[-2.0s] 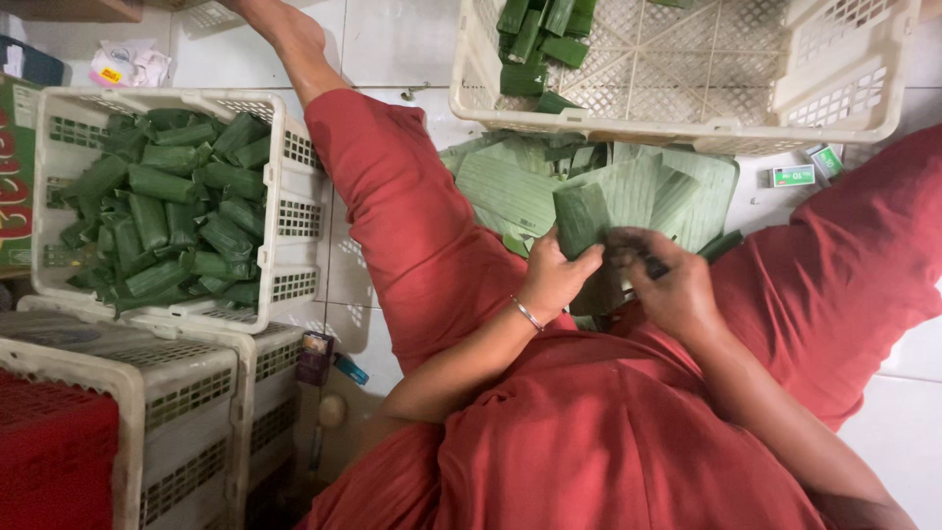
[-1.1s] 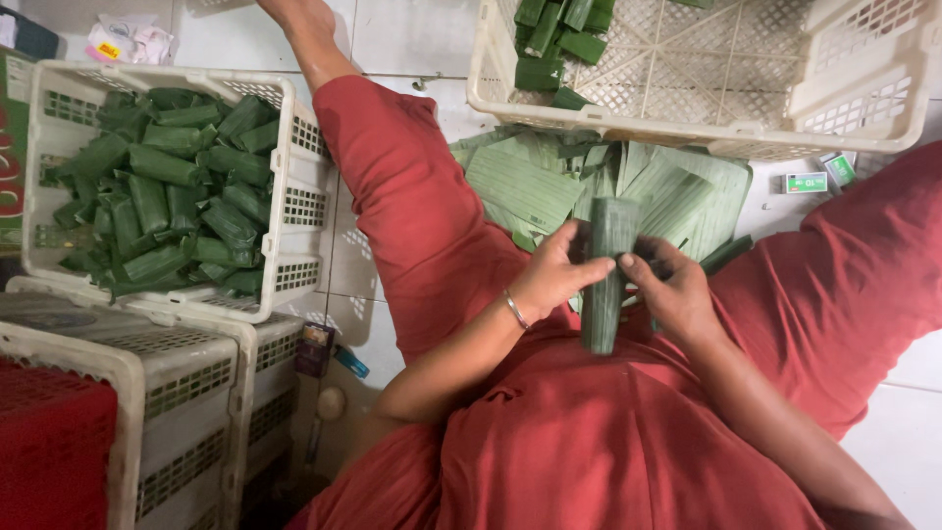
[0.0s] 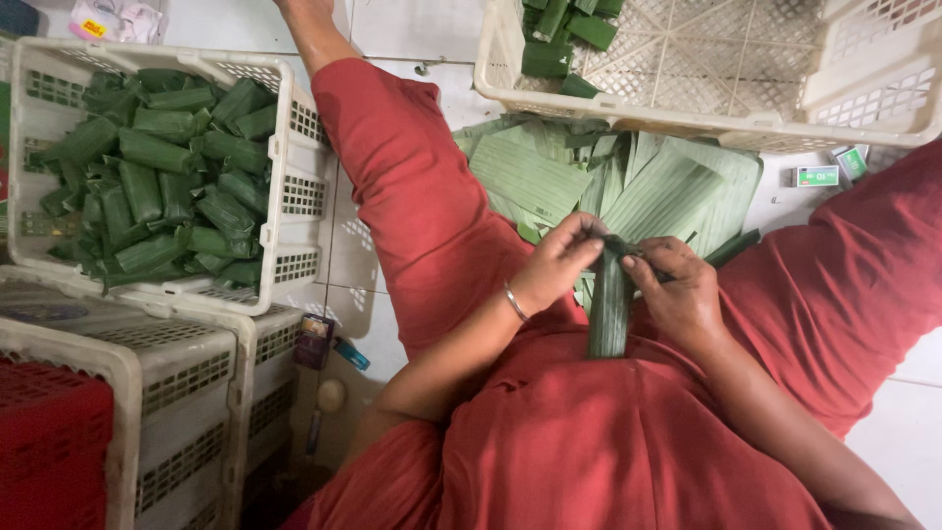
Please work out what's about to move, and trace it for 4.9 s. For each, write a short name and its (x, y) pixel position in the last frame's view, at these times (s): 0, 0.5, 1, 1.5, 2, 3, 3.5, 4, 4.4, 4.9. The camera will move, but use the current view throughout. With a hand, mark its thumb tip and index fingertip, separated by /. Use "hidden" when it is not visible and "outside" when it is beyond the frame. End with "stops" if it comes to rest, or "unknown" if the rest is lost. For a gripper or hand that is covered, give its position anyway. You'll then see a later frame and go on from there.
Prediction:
rolled banana leaf packet: (609, 299) (611, 304) (607, 288) (574, 314) (566, 328) (620, 266) (624, 310) (622, 322) (624, 325) (610, 302)
small teal stapler: (659, 274) (666, 274) (666, 293) (637, 304) (622, 312) (663, 305) (679, 304) (672, 307) (677, 308) (658, 313)
left hand: (601, 242)/(608, 235) (623, 263)/(613, 256) (606, 233)/(628, 249) (599, 271)/(603, 277) (606, 293)/(606, 291) (629, 274)/(615, 216) (614, 275)/(636, 262) (630, 287)/(626, 270) (637, 301)/(631, 288) (611, 255)/(624, 269)
right hand: (628, 263)/(629, 254) (639, 261)/(644, 251) (661, 244)/(657, 249) (613, 322)/(627, 265) (608, 328)/(621, 296) (635, 306)/(649, 278) (653, 273)/(654, 270) (640, 303)/(646, 291) (650, 299)/(657, 288) (653, 279)/(649, 271)

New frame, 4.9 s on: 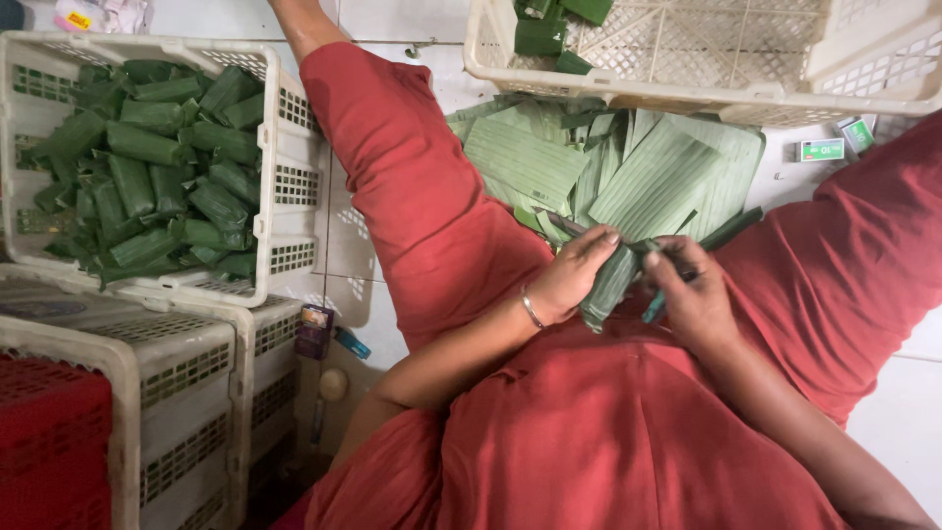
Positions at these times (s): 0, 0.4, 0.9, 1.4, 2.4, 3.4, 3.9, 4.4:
rolled banana leaf packet: (611, 286) (591, 290) (595, 293) (448, 225) hidden hidden hidden hidden
small teal stapler: (659, 296) (632, 289) (627, 287) (605, 202) (617, 268) (585, 241) (598, 222) (625, 208)
left hand: (611, 238)/(624, 251) (611, 260)/(605, 259) (620, 272)/(608, 273) (431, 196)/(440, 198) (623, 282)/(626, 265) (594, 231)/(601, 229) (610, 227)/(608, 221) (623, 196)/(617, 243)
right hand: (654, 261)/(650, 253) (612, 306)/(624, 256) (613, 297)/(632, 275) (582, 210)/(597, 194) (618, 265)/(618, 227) (840, 57)/(857, 34) outside (827, 197)/(831, 182)

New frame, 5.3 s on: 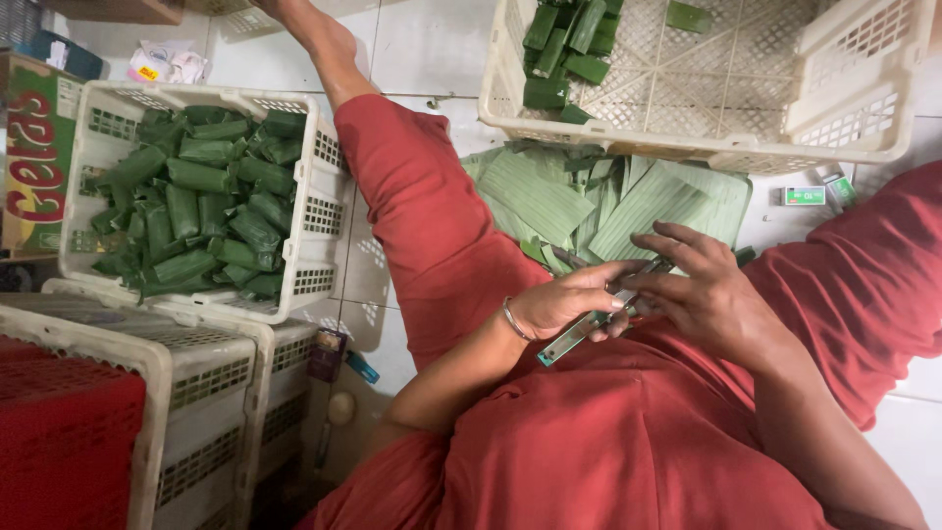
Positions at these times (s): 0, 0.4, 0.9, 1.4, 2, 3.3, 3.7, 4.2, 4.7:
small teal stapler: (596, 315) (581, 278) (591, 255) (668, 272) hidden (654, 224) (645, 224) (665, 216) (685, 208)
narrow banana leaf strip: hidden hidden hidden hidden hidden (606, 217) (607, 205) (627, 190) (654, 187)
rectangular banana leaf piece: (536, 197) (536, 197) (536, 197) (536, 197) (540, 191) (539, 202) (549, 213) (608, 262) (581, 244)
left hand: (618, 301)/(652, 266) (582, 236)/(594, 244) (601, 241)/(605, 239) (663, 297)/(658, 277) (521, 200)/(504, 182) (519, 190)/(513, 189) (530, 185)/(520, 186) (622, 209)/(592, 180) (619, 293)/(613, 222)
right hand: (649, 303)/(630, 279) (639, 286)/(625, 261) (594, 325)/(587, 310) (682, 256)/(662, 251) (564, 200)/(582, 171) (641, 223)/(647, 216) (631, 219)/(635, 210) (612, 236)/(609, 222) (662, 200)/(673, 186)

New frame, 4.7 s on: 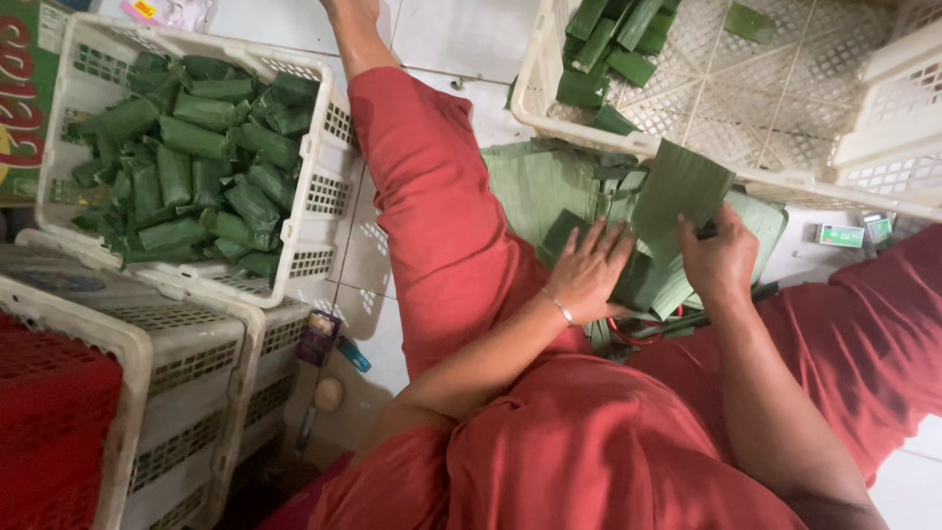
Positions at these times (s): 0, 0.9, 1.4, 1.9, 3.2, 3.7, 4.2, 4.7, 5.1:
small teal stapler: (706, 230) (693, 252) (635, 259) (713, 94) hidden (683, 271) (693, 272) (703, 272) (711, 272)
narrow banana leaf strip: (677, 203) (637, 248) (626, 235) (625, 251) (616, 260) (645, 246) (625, 254) (617, 264) (671, 262)
rectangular banana leaf piece: (596, 258) (625, 263) (616, 245) (607, 242) (606, 274) hidden hidden hidden hidden
small green leaf roll: (640, 21) (640, 21) (640, 21) (640, 21) (615, 229) hidden hidden hidden hidden
left hand: (624, 307)/(628, 234) (600, 218)/(618, 209) (618, 235)/(608, 243) (611, 235)/(605, 237) (615, 235)/(624, 231) (631, 248)/(641, 243) (621, 245)/(623, 243) (624, 267)/(621, 261) (641, 231)/(630, 235)
right hand: (684, 218)/(697, 205) (662, 251)/(683, 215) (623, 257)/(634, 231) (700, 83)/(689, 73) (643, 277)/(627, 242) (648, 262)/(665, 247) (624, 297)/(621, 267) (625, 279)/(637, 252) (673, 282)/(686, 254)

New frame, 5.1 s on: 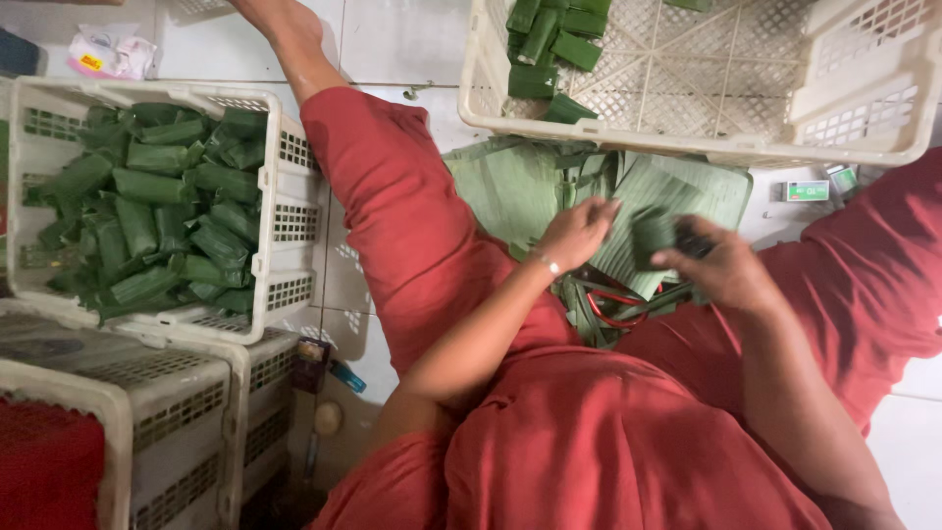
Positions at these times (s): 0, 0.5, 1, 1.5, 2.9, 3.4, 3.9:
small teal stapler: (692, 243) (759, 228) (646, 250) (663, 256) (638, 302) (654, 278) (654, 270)
narrow banana leaf strip: (652, 238) (728, 191) hidden hidden hidden hidden hidden
wide pale banana leaf sheet: (651, 206) (648, 224) (650, 273) (607, 265) (572, 338) (579, 339) (586, 336)
left hand: (619, 211)/(609, 217) (603, 205)/(599, 192) (578, 229)/(585, 218) (597, 258)/(599, 246) (583, 268)/(590, 263) (597, 277)/(583, 254) (598, 259)/(600, 262)
right hand: (656, 258)/(665, 228) (735, 205)/(736, 190) (618, 246)/(625, 226) (636, 252)/(631, 237) (615, 256)/(613, 254) (620, 271)/(618, 261) (622, 257)/(621, 258)

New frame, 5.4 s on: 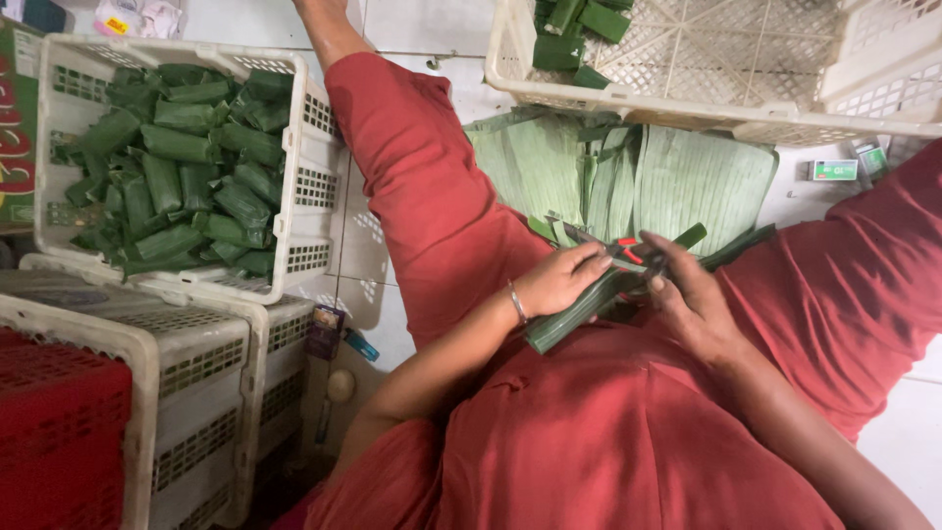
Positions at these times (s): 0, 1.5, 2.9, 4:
small teal stapler: (653, 271) (660, 305) (648, 309) (613, 268)
wide pale banana leaf sheet: (581, 309) (616, 327) (605, 299) (545, 279)
left hand: (609, 259)/(616, 270) (608, 290)/(615, 283) (608, 254)/(620, 261) (552, 242)/(555, 242)
right hand: (644, 286)/(646, 237) (626, 304)/(635, 278) (645, 285)/(637, 256) (609, 260)/(603, 235)

